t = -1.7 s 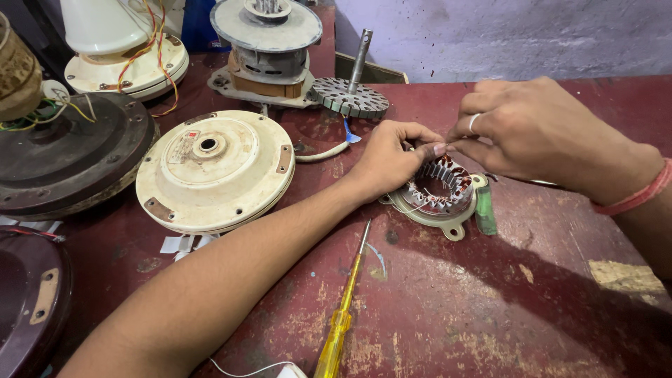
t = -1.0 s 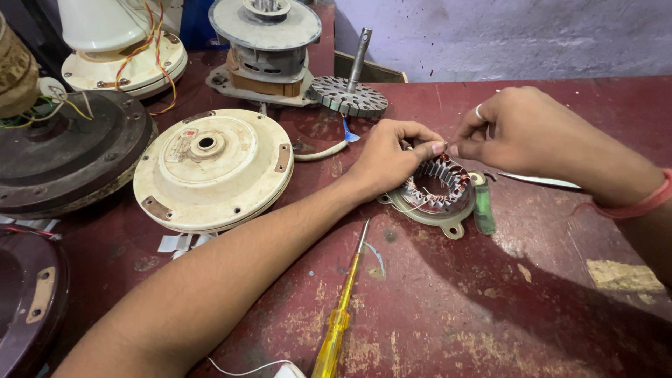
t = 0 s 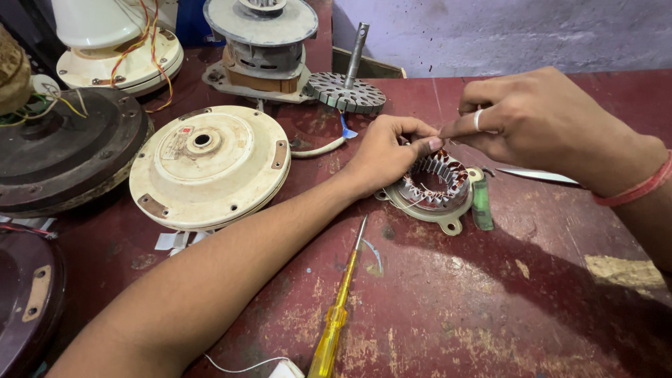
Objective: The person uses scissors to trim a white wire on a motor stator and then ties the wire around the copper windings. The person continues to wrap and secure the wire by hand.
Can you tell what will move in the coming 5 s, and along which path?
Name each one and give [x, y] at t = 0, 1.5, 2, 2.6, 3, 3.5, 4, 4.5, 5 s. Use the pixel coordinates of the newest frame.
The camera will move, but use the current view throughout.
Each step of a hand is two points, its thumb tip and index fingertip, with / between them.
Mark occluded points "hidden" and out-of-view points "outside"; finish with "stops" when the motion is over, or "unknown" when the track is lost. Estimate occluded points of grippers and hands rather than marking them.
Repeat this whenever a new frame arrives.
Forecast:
thin white wire: [440, 133] [448, 140] [442, 136] [446, 128] [442, 139] [446, 140] [450, 139] [455, 140] [440, 135]
right hand: [471, 135]/[448, 138] [515, 170]/[517, 166] [475, 131]/[449, 134] [466, 141]/[441, 131] [442, 145]/[459, 132] [464, 148]/[473, 144] [502, 128]/[500, 125] [512, 133]/[501, 135] [471, 134]/[450, 137]

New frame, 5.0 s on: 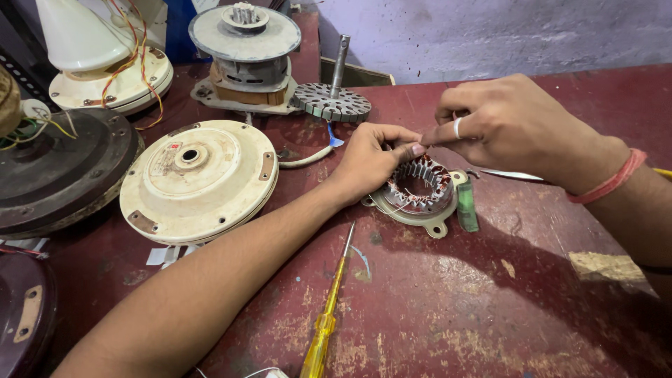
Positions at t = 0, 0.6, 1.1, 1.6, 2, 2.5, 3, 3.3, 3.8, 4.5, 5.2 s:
thin white wire: [422, 141] [428, 142] [431, 129] [430, 140] [428, 138] [428, 144] [431, 141] [434, 145] [426, 141] [427, 143] [431, 144]
right hand: [451, 139]/[431, 143] [439, 151]/[440, 143] [435, 141]/[441, 148] [496, 163]/[506, 163] [454, 137]/[431, 140] [443, 152]/[441, 141] [437, 147]/[448, 149] [496, 172]/[505, 175] [461, 135]/[429, 142] [433, 148]/[446, 138] [494, 173]/[514, 176]

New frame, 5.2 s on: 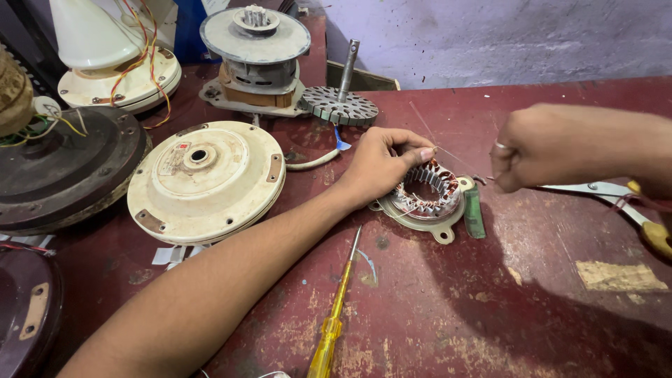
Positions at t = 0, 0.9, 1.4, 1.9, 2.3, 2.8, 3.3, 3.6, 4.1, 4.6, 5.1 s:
thin white wire: [438, 147] [436, 137] [436, 146] [438, 148] [445, 147] [453, 147] [452, 149] [452, 148] [454, 159] [457, 155] [446, 137]
left hand: [429, 153]/[431, 151] [430, 152]/[433, 148] [430, 153]/[433, 148] [409, 152]/[431, 132] [423, 145]/[430, 140] [430, 150]/[432, 151] [429, 155]/[433, 150] [421, 153]/[433, 147] [438, 161]/[439, 154] [442, 155]/[444, 152] [442, 157]/[447, 156]
right hand: [501, 177]/[521, 180] [464, 143]/[439, 146] [443, 147]/[450, 140] [455, 152]/[464, 141] [490, 145]/[495, 135] [490, 155]/[495, 153] [488, 157]/[495, 156] [482, 182]/[480, 181] [501, 193]/[510, 204] [492, 168]/[484, 161] [481, 145]/[457, 150]

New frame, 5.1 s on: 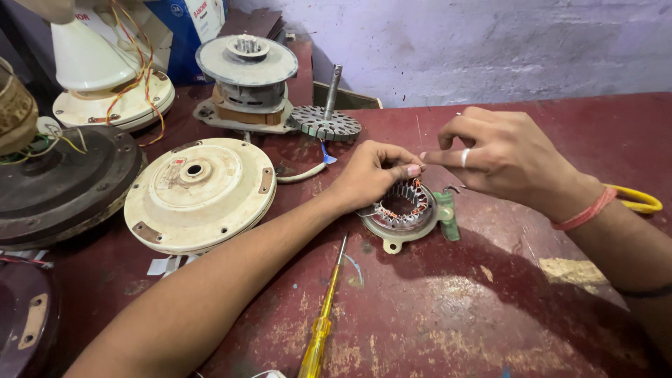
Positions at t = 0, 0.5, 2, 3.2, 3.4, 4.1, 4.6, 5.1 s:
thin white wire: [422, 150] [427, 155] [427, 165] [430, 155] [429, 163] [428, 165] [427, 166] [428, 159]
right hand: [452, 157]/[431, 162] [447, 166]/[432, 167] [452, 153]/[444, 159] [440, 166]/[431, 167] [437, 174]/[435, 166] [436, 172]/[440, 175] [449, 160]/[444, 156] [440, 170]/[435, 166]

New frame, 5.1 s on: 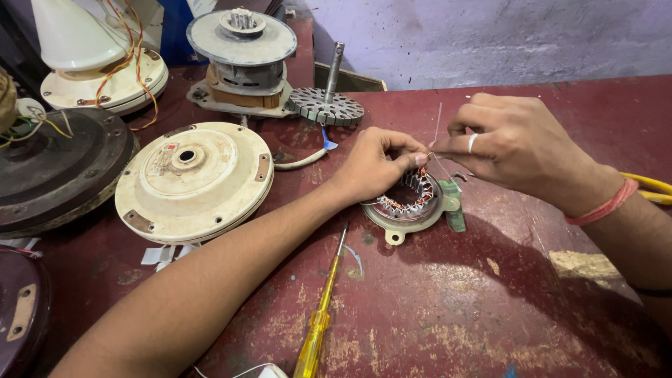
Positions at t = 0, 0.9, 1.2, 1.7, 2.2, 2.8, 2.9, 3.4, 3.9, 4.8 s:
right hand: [446, 157]/[441, 152] [469, 175]/[483, 187] [466, 142]/[460, 144] [444, 150]/[441, 156] [444, 154]/[443, 152] [445, 157]/[448, 152] [443, 157]/[449, 150] [446, 167]/[459, 166] [459, 153]/[452, 157] [446, 153]/[439, 151]

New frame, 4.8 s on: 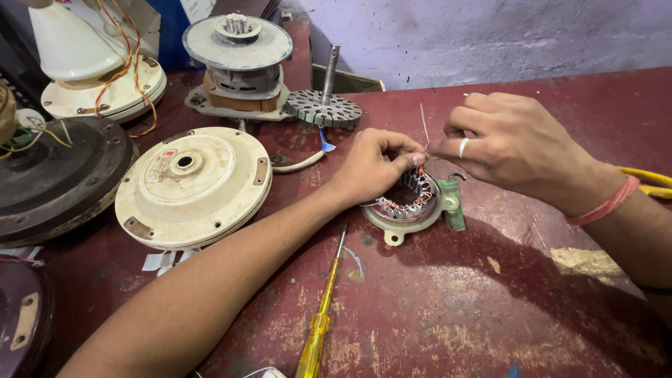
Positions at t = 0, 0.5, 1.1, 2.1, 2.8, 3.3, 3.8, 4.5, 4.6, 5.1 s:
right hand: [443, 152]/[436, 149] [436, 153]/[446, 164] [455, 162]/[461, 162] [452, 150]/[445, 148] [445, 161]/[448, 154] [432, 150]/[438, 160] [474, 163]/[466, 164] [448, 158]/[443, 153] [443, 159]/[448, 153] [451, 156]/[449, 157]

